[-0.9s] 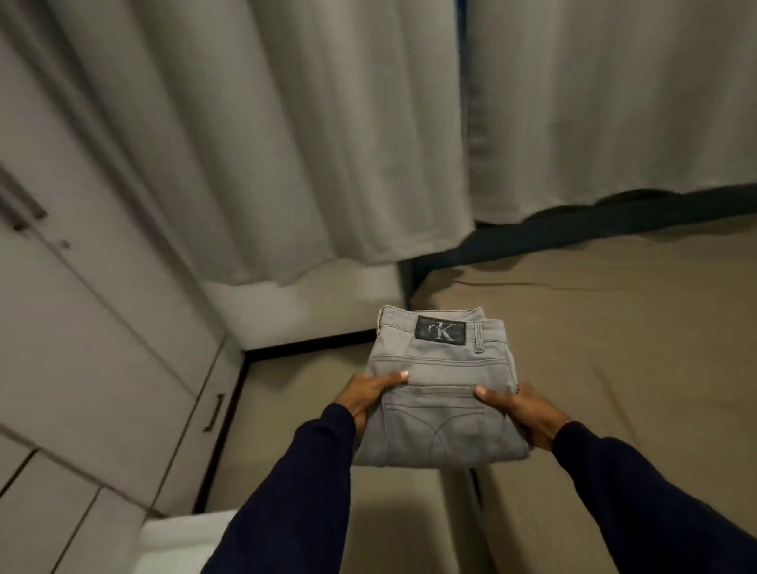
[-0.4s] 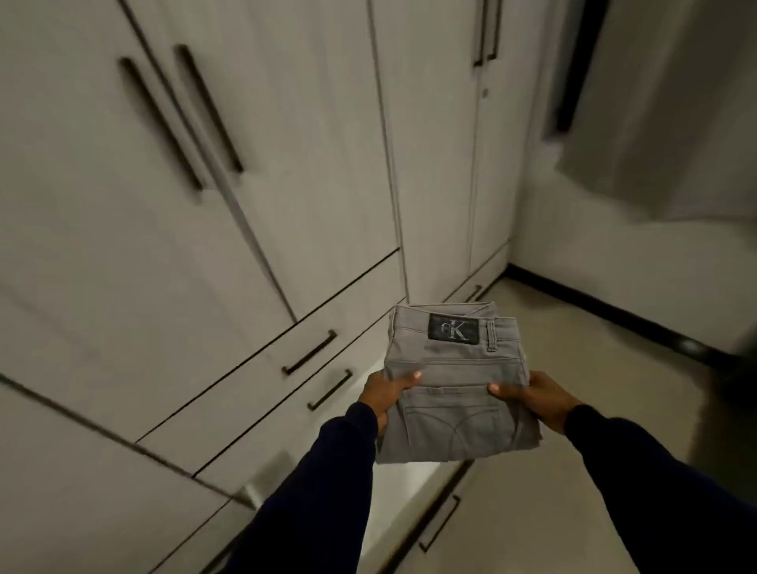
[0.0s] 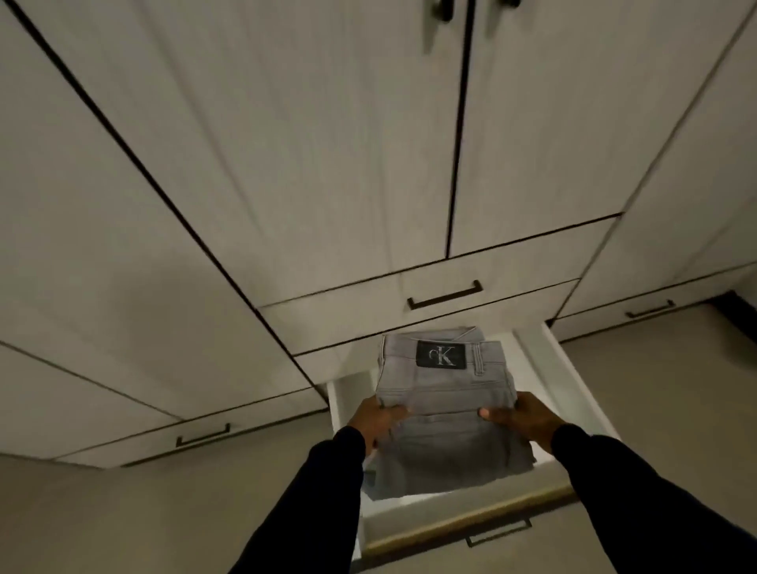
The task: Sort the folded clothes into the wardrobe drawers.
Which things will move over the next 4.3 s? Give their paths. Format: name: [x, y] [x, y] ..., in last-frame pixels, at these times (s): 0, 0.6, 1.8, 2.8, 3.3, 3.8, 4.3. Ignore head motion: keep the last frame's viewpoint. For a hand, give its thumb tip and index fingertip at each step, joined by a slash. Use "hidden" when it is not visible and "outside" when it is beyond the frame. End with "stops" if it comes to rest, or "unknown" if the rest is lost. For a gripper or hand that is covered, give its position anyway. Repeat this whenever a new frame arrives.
folded grey jeans: [446, 414] [409, 464] [413, 478] [413, 478] hidden hidden hidden
white wardrobe drawer with black handle: [467, 444] [467, 444] [471, 447] [453, 393] [437, 363] stops
left hand: [415, 412]/[409, 403] [382, 474]/[379, 469] [442, 516]/[444, 536] [402, 412]/[401, 422] [393, 364]/[390, 368] [394, 368]/[387, 369] [399, 379]/[385, 371]
right hand: [479, 418]/[483, 407] [424, 465]/[431, 458] [530, 506]/[534, 513] [481, 386]/[474, 400] [459, 355]/[456, 357] [453, 354]/[449, 354] [456, 354]/[461, 344]

